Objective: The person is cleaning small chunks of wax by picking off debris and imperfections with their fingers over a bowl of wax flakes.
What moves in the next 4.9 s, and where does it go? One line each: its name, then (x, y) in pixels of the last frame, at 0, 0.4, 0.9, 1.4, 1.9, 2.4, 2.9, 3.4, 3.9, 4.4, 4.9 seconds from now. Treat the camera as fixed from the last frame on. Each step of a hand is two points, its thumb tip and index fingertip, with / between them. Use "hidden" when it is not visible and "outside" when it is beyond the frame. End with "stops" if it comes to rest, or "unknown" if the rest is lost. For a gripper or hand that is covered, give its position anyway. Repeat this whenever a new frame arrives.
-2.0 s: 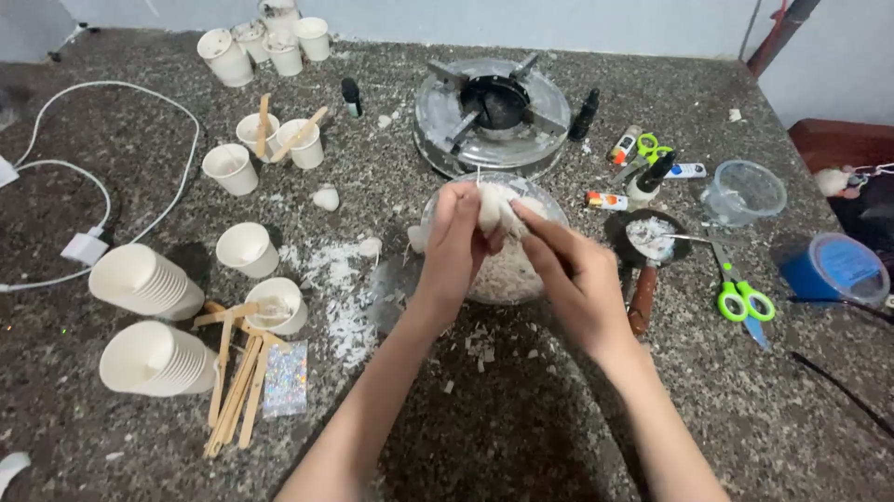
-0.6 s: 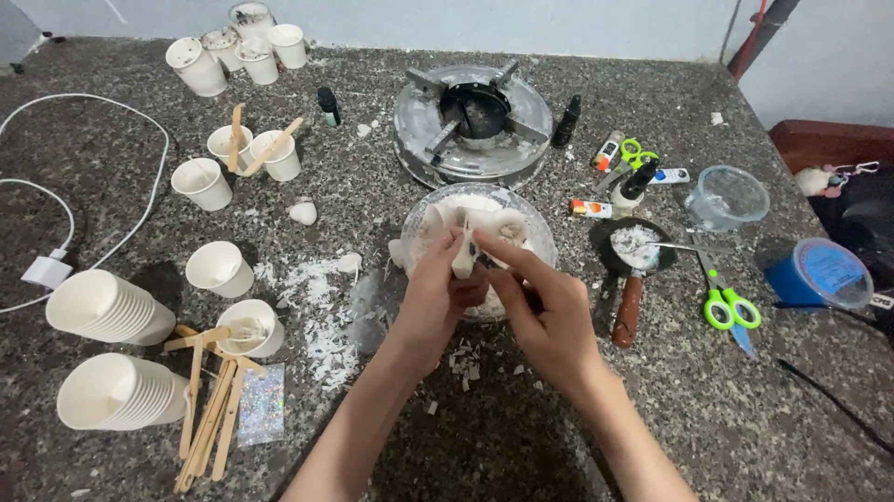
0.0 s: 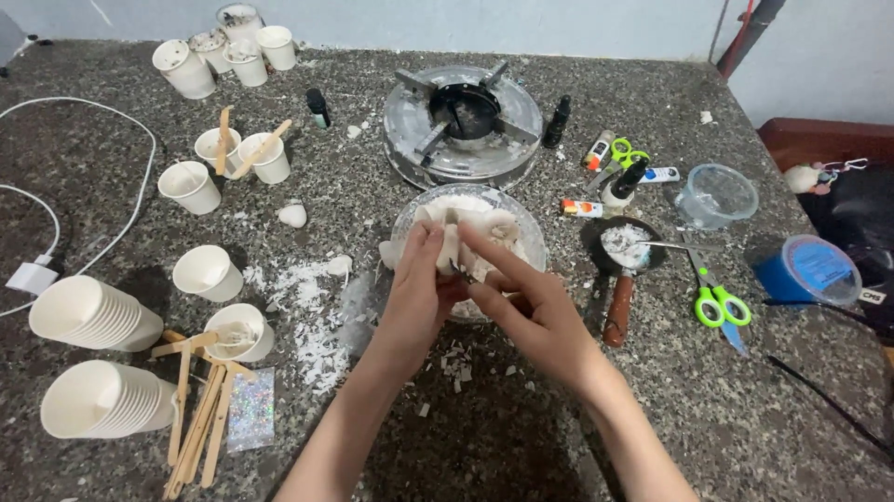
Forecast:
thin metal blade: (465, 275) (484, 257) (479, 259) (477, 262) (483, 258) (487, 261) (485, 253) (481, 261) (485, 259) (481, 258) (477, 261)
left hand: (438, 233)/(434, 228) (453, 236)/(464, 249) (443, 238)/(467, 245) (443, 234)/(467, 254) (444, 227)/(464, 259) (440, 231)/(463, 239) (436, 234)/(464, 244) (431, 233)/(460, 244) (433, 237)/(461, 248) (433, 240)/(458, 248) (429, 240)/(450, 246)
right hand: (480, 284)/(463, 231) (492, 267)/(471, 241) (489, 270)/(467, 236) (488, 271)/(463, 241) (492, 262)/(468, 236) (493, 268)/(477, 227) (497, 267)/(472, 237) (493, 273)/(468, 241) (496, 269)/(474, 232) (495, 272)/(477, 258) (495, 273)/(474, 258)

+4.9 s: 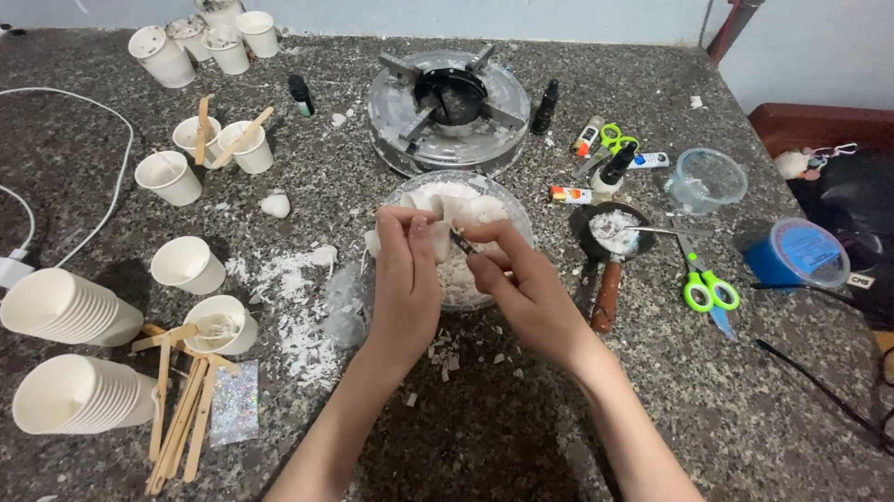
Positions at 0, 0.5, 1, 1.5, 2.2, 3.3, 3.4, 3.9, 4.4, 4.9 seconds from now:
white wax chunk with wick: (440, 237) (436, 236) (436, 232) (436, 234) (440, 228) (445, 211) (441, 211) (445, 219) (446, 216) (452, 217)
thin metal blade: (462, 244) (456, 251) (452, 266) (448, 267) (470, 236) (484, 219) (474, 224) (457, 239) (463, 235) (486, 213)
left hand: (412, 223)/(434, 229) (410, 221)/(428, 228) (411, 220)/(430, 225) (409, 221)/(426, 226) (459, 225)/(440, 223) (453, 221)/(442, 203) (455, 221)/(437, 206) (446, 231)/(440, 226) (437, 223)/(444, 229) (433, 231)/(442, 240)
right hand: (480, 256)/(459, 242) (471, 263)/(453, 242) (469, 278)/(456, 249) (464, 275)/(444, 238) (480, 248)/(458, 231) (496, 234)/(479, 208) (488, 242)/(472, 214) (472, 251)/(459, 250) (477, 242)/(465, 236) (503, 235)/(490, 223)

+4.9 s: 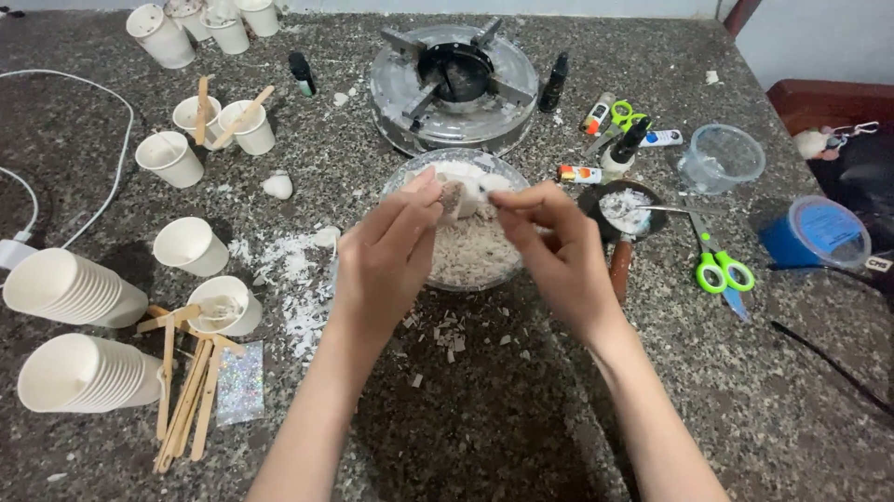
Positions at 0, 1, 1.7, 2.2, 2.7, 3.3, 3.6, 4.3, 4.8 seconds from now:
white wax chunk with wick: (451, 198) (458, 202) (444, 202) (445, 203) (442, 204) (446, 211) stops
thin metal blade: (486, 194) (476, 215) (461, 232) (463, 234) (460, 225) (462, 217) (488, 197) (462, 230) (471, 208)
left hand: (432, 213)/(440, 222) (442, 220)/(450, 232) (431, 214)/(440, 224) (430, 219)/(439, 228) (427, 222)/(438, 233) (431, 221)/(438, 234) (430, 229)/(441, 239) (425, 225)/(431, 237) (439, 227)/(437, 224)
right hand: (504, 216)/(490, 204) (487, 222)/(477, 215) (473, 240)/(466, 239) (479, 242)/(469, 242) (480, 240)/(470, 237) (477, 224)/(462, 218) (503, 211)/(488, 202) (472, 235)/(462, 236) (486, 225)/(474, 212)

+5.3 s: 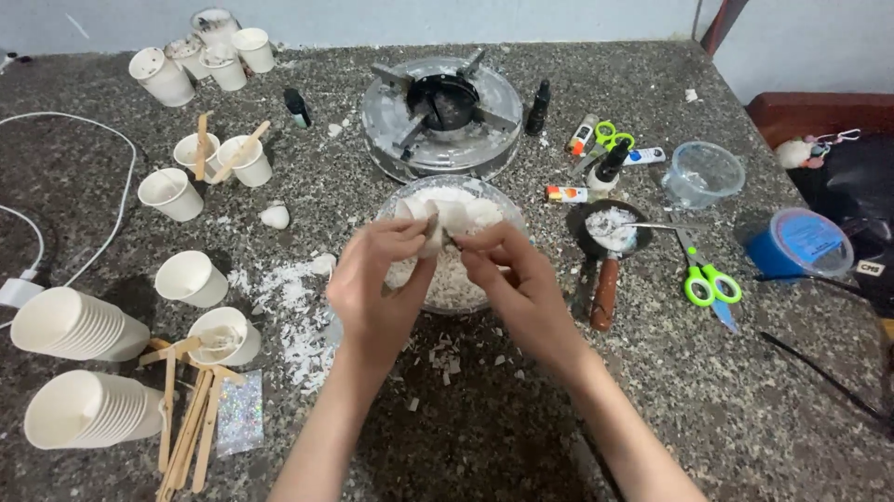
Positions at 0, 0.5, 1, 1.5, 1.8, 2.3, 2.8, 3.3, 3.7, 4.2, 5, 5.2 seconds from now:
white wax chunk with wick: (432, 234) (427, 238) (427, 237) (430, 240) (431, 240) (430, 242) (427, 240) (434, 243) (439, 219) stops
thin metal blade: (453, 241) (441, 256) (442, 250) (449, 246) (451, 250) (452, 242) (429, 268) (451, 239) (473, 229) (474, 223) (468, 229) (464, 236)
left hand: (438, 236)/(428, 245) (430, 240)/(427, 251) (430, 242)/(427, 252) (436, 242)/(425, 252) (434, 241)/(429, 254) (434, 240)/(429, 254) (425, 243)/(421, 257) (436, 242)/(428, 257) (418, 222)/(403, 196) (440, 231)/(419, 187) (444, 217)/(441, 188) (434, 216)/(432, 186)
right hand: (467, 249)/(455, 246) (458, 263)/(446, 263) (458, 261)/(448, 258) (463, 259)/(454, 258) (461, 261)/(452, 260) (464, 251)/(454, 247) (444, 274)/(439, 280) (464, 251)/(457, 251) (491, 237)/(474, 241) (490, 235)/(479, 227) (485, 240)/(471, 200) (480, 251)/(464, 205)

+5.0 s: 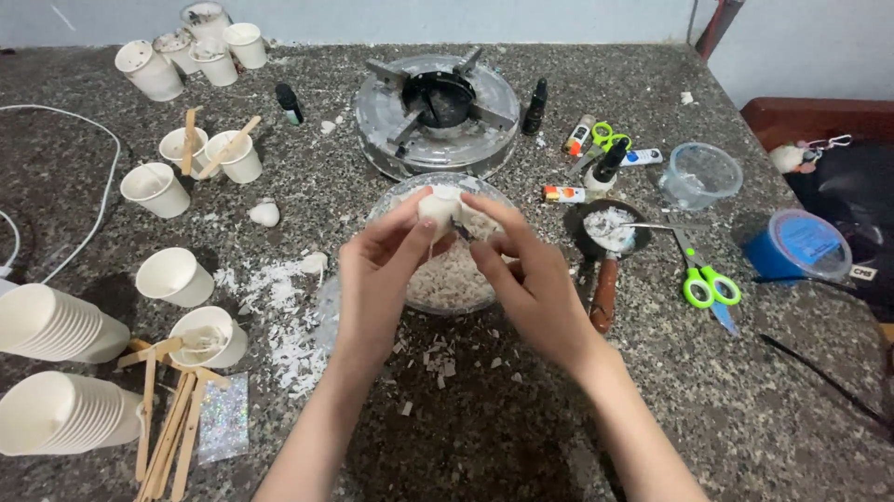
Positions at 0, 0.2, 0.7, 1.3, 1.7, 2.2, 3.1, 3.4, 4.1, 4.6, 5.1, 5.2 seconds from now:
white wax chunk with wick: (440, 213) (436, 216) (429, 229) (428, 232) (433, 235) (428, 229) (435, 217) (437, 218) (436, 220) (424, 210) (430, 216) (430, 216)
thin metal blade: (462, 231) (458, 239) (453, 255) (445, 251) (454, 238) (442, 249) (472, 217) (463, 216) (464, 224) (450, 242) stops
left hand: (437, 219)/(435, 190) (427, 218)/(426, 188) (417, 215)/(422, 197) (416, 221)/(424, 201) (421, 223)/(426, 206) (417, 221)/(422, 205) (424, 219)/(411, 189) (446, 241)/(440, 212) (461, 245)/(416, 183) (428, 225)/(415, 172) (442, 237)/(425, 179) (444, 238)/(426, 179)
right hand: (479, 243)/(465, 202) (474, 255)/(459, 207) (471, 269)/(450, 226) (461, 261)/(441, 233) (454, 255)/(437, 228) (462, 254)/(448, 234) (490, 229)/(456, 225) (480, 228)/(455, 222) (476, 238)/(460, 198) (462, 256)/(447, 206) (467, 260)/(446, 225) (467, 257)/(447, 229)

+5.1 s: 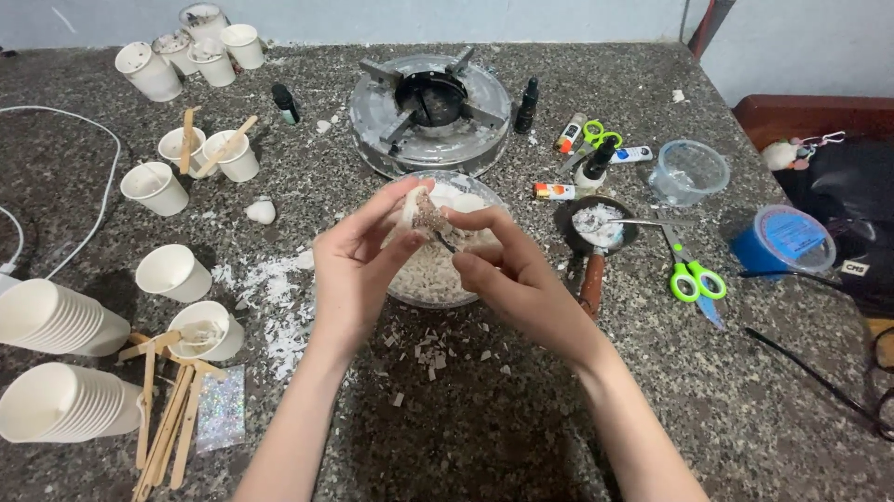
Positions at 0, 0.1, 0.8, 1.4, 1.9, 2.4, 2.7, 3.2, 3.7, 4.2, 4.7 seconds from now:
white wax chunk with wick: (423, 213) (423, 213) (424, 217) (424, 216) (429, 223) (434, 226) (427, 220) (431, 219) (397, 240) (384, 247) (385, 249)
thin metal blade: (446, 241) (447, 238) (451, 236) (452, 237) (450, 253) (459, 239) (448, 251) (455, 222) (407, 268) (398, 278) (400, 272)
left hand: (436, 234)/(418, 177) (437, 235)/(419, 177) (435, 238)/(420, 179) (428, 230)/(416, 179) (438, 240)/(429, 184) (446, 250)/(438, 195) (438, 242)/(429, 186) (412, 217)/(437, 189) (348, 221)/(417, 234) (328, 225)/(404, 232) (340, 230)/(401, 231)
right hand: (460, 257)/(440, 223) (460, 254)/(441, 226) (462, 252)/(443, 232) (464, 251)/(444, 229) (464, 268)/(451, 238) (472, 254)/(459, 236) (463, 269)/(450, 239) (467, 235)/(455, 221) (421, 279)/(414, 277) (419, 283)/(401, 286) (419, 290)/(408, 283)

